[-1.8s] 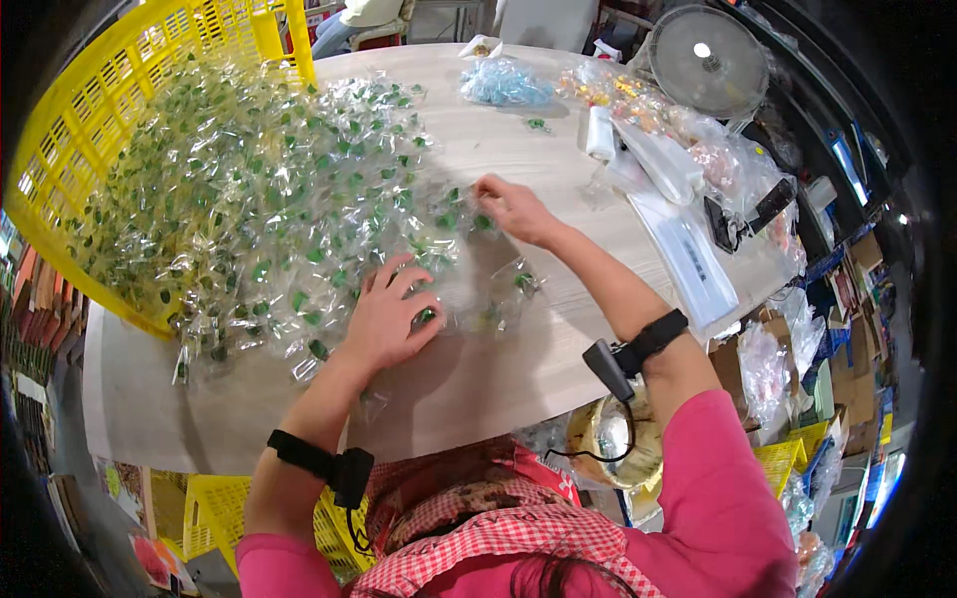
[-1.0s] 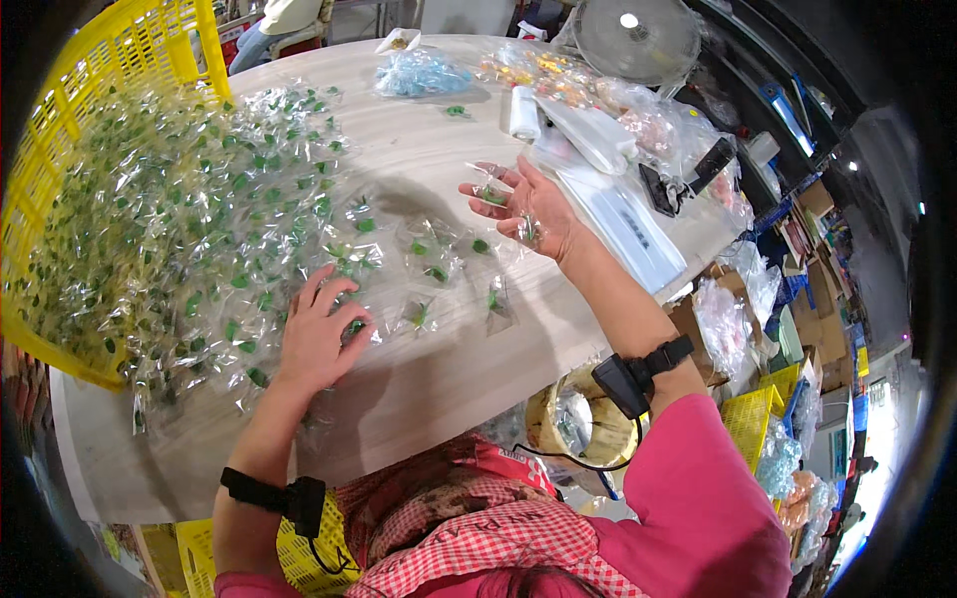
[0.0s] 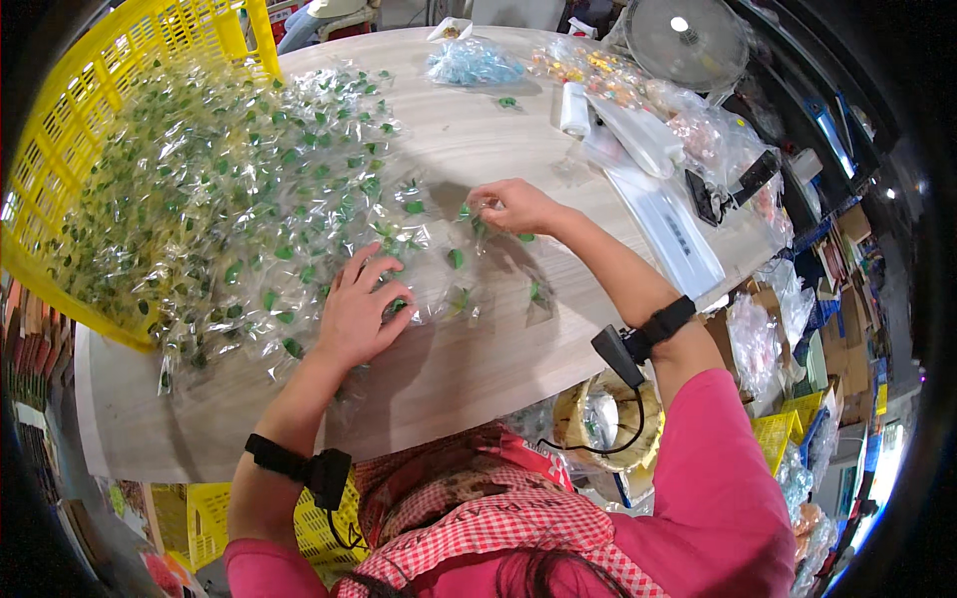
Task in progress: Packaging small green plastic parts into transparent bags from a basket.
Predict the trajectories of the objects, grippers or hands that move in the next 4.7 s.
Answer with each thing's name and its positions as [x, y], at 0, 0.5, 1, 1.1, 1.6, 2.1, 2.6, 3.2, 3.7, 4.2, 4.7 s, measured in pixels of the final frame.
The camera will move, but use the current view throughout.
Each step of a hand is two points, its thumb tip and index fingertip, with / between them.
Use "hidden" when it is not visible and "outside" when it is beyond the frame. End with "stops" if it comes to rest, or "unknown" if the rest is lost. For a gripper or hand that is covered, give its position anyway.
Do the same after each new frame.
handful of wrapped green parts: [490, 218] [462, 223] [631, 386] [607, 408] hidden hidden hidden hidden hidden hidden hidden
handful of wrapped green parts: hidden hidden [528, 291] [528, 291] [516, 299] [502, 192] [490, 296] [602, 400] hidden hidden hidden
handful of wrapped green parts: hidden hidden hidden hidden hidden hidden hidden [465, 280] [427, 268] [475, 270] [466, 284]
left hand: [407, 307]/[401, 301] [406, 306]/[401, 298] [445, 329]/[442, 320] [445, 328]/[446, 318] [427, 316]/[439, 270] [456, 311]/[455, 279] [417, 308]/[425, 290] [369, 329]/[368, 275] [414, 376]/[415, 321] [410, 369]/[412, 336] [417, 373]/[412, 339]
right hand: [478, 219]/[468, 203] [458, 241]/[452, 213] [628, 405]/[615, 383] [619, 421]/[609, 395] [521, 318]/[522, 290] [514, 203]/[496, 185] [494, 308]/[494, 292] [599, 400]/[593, 378] [416, 294]/[403, 257] [526, 241]/[514, 218] [457, 304]/[448, 281]

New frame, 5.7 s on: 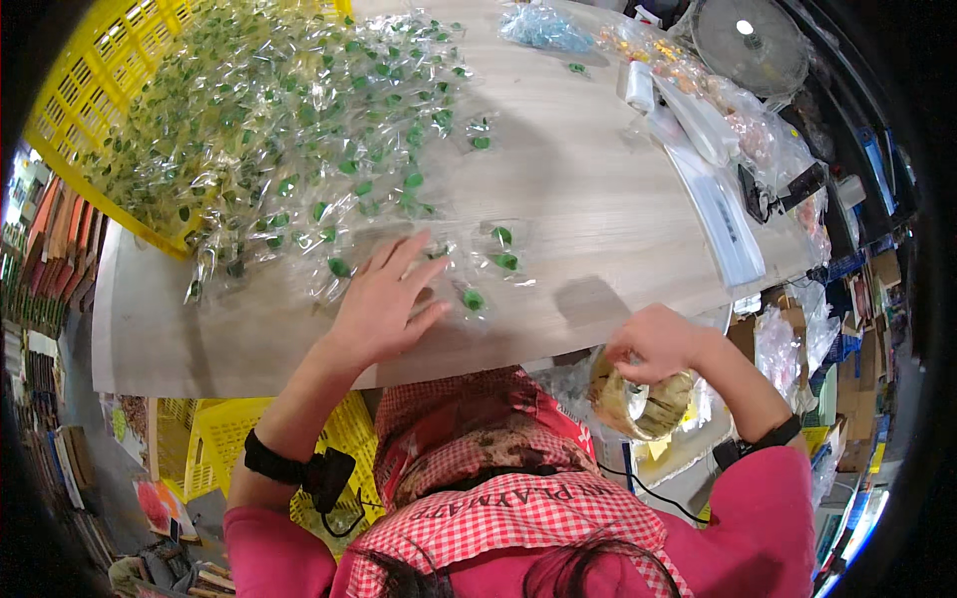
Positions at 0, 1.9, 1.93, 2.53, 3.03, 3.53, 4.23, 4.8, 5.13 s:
handful of wrapped green parts: [486, 277] [645, 382] [643, 394] hidden hidden hidden hidden hidden hidden
handful of wrapped green parts: hidden [470, 239] [470, 239] [499, 248] [536, 251] [550, 173] [507, 190] [572, 171] [660, 346]
left hand: [439, 303]/[440, 252] [364, 259]/[352, 205] [365, 265]/[353, 212] [449, 289]/[447, 224] [435, 290]/[443, 240] [458, 283]/[458, 251] [461, 283]/[462, 252] [481, 302]/[494, 260] [432, 305]/[446, 253]
right hand: [627, 375]/[623, 360] [653, 393]/[641, 369] [653, 397]/[640, 373] [493, 300]/[491, 188] [523, 275]/[514, 195] [555, 176]/[533, 170] [502, 213]/[504, 162] [573, 188]/[562, 159] [668, 359]/[644, 333]

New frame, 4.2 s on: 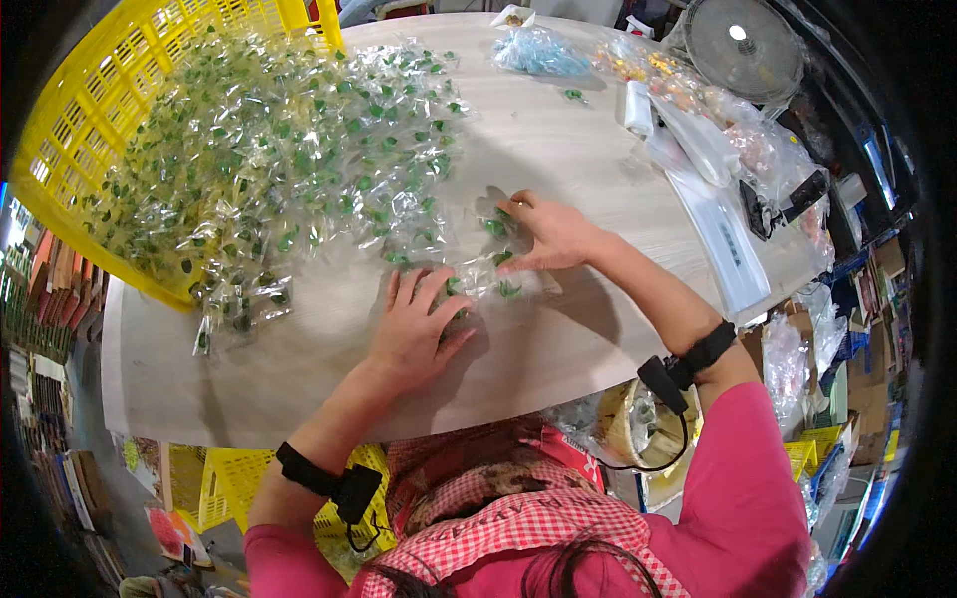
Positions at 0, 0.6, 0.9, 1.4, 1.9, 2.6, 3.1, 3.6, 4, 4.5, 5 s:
clear plastic bag of green parts: [580, 422] [580, 422] [580, 422] [580, 422] [580, 422] [580, 422] [609, 440] [609, 436] [588, 413] [592, 416] [630, 442]
handful of wrapped green parts: [508, 232] [573, 208] [665, 380] hidden hidden hidden hidden hidden hidden hidden hidden
handful of wrapped green parts: hidden [505, 331] [507, 333] [507, 333] [511, 341] [654, 414] hidden hidden hidden hidden hidden
left hand: [466, 333]/[466, 303] [486, 354]/[498, 312] [438, 359]/[450, 307] [471, 361]/[473, 329] [471, 360]/[478, 341] [585, 467]/[585, 407] [618, 454]/[615, 434] [606, 454]/[602, 419] [554, 422]/[550, 417] [578, 419]/[571, 420] [594, 446]/[588, 455]
right hand: [505, 259]/[504, 204] [575, 228]/[563, 197] [673, 394]/[649, 369] [602, 352]/[603, 295] [500, 357]/[485, 324] [645, 432]/[649, 388] [577, 401]/[581, 381] [555, 421]/[555, 402] [646, 400]/[634, 390] [668, 389]/[658, 376] [693, 402]/[687, 394]

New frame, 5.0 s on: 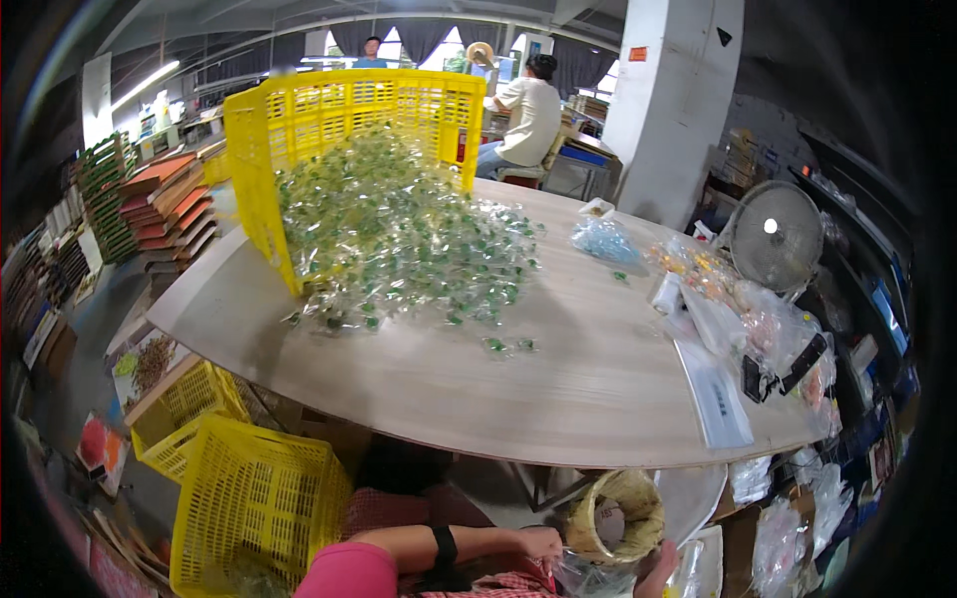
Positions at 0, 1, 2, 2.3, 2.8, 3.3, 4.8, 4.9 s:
clear plastic bag of green parts: [595, 576] [509, 494] [371, 492] [373, 481] [376, 482] [393, 504] [392, 497] [390, 496]
left hand: [560, 556]/[551, 565] [466, 455]/[462, 470] [251, 510]/[264, 459] [330, 500]/[325, 434] [349, 504]/[363, 501] [395, 527]/[389, 507] [387, 502]/[396, 497] [391, 506]/[403, 505]
right hand: [667, 544]/[663, 538] [566, 522]/[569, 513] [433, 483]/[406, 431] [441, 416]/[412, 438] [392, 470]/[384, 473] [390, 516]/[377, 485] [422, 437]/[428, 449] [419, 429]/[425, 447]

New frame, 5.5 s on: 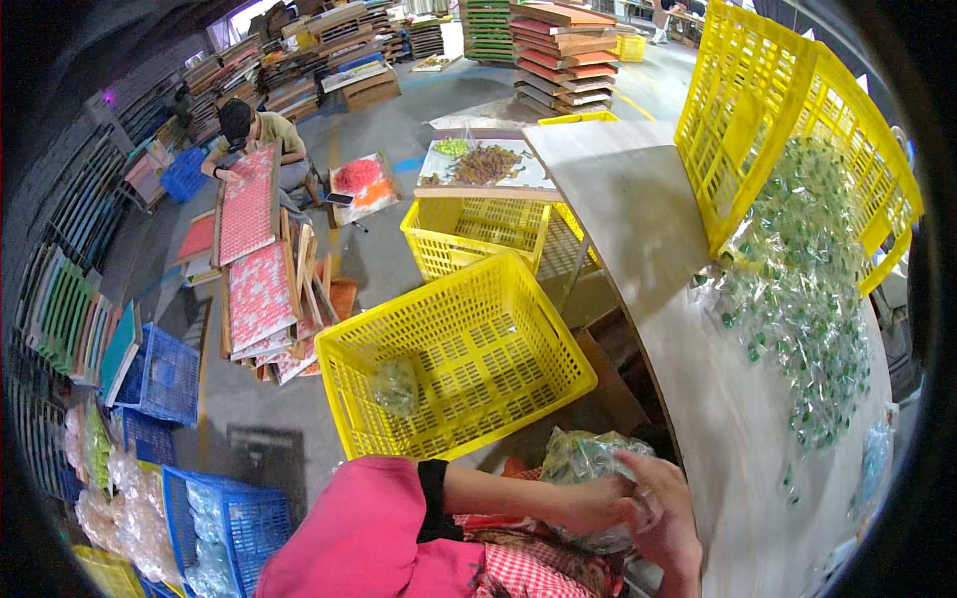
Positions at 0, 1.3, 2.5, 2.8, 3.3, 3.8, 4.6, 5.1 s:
clear plastic bag of green parts: [595, 481] [599, 491] [597, 474] [595, 471] [603, 470] [600, 471] [591, 470] [459, 381]
left hand: [638, 525]/[648, 516] [620, 483]/[620, 469] [611, 504]/[606, 506] [610, 497]/[614, 491] [596, 509]/[597, 502] [603, 482]/[608, 477] [620, 476]/[639, 460] [444, 407]/[441, 385]
right hand: [619, 500]/[621, 476] [645, 488]/[644, 484] [626, 509]/[626, 501] [627, 511]/[630, 499] [621, 494]/[621, 455] [635, 475]/[627, 463] [684, 476]/[677, 457] [745, 515]/[746, 492]

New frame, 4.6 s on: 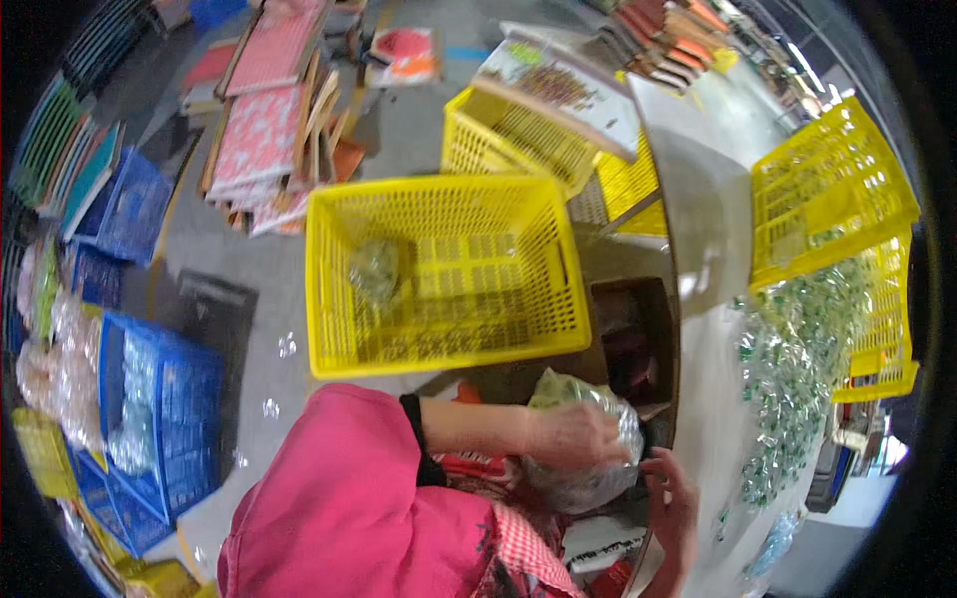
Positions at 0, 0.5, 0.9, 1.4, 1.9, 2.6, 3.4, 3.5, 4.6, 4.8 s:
clear plastic bag of green parts: [580, 446] [448, 298] [443, 345] hidden hidden hidden hidden hidden hidden hidden
pile of wrapped green parts: [796, 359] [796, 359] [796, 359] [796, 359] [766, 315] [760, 400] [765, 365] stops
left hand: [598, 458]/[621, 449] [421, 320]/[425, 295] [538, 292]/[554, 277] [786, 341]/[803, 311] [764, 272]/[766, 262] [774, 408]/[787, 404] [641, 568]/[650, 567] [643, 567]/[652, 567] outside outside
right hand: [652, 478]/[652, 458] [691, 534]/[700, 514] [671, 575]/[687, 558] outside outside outside outside outside outside outside

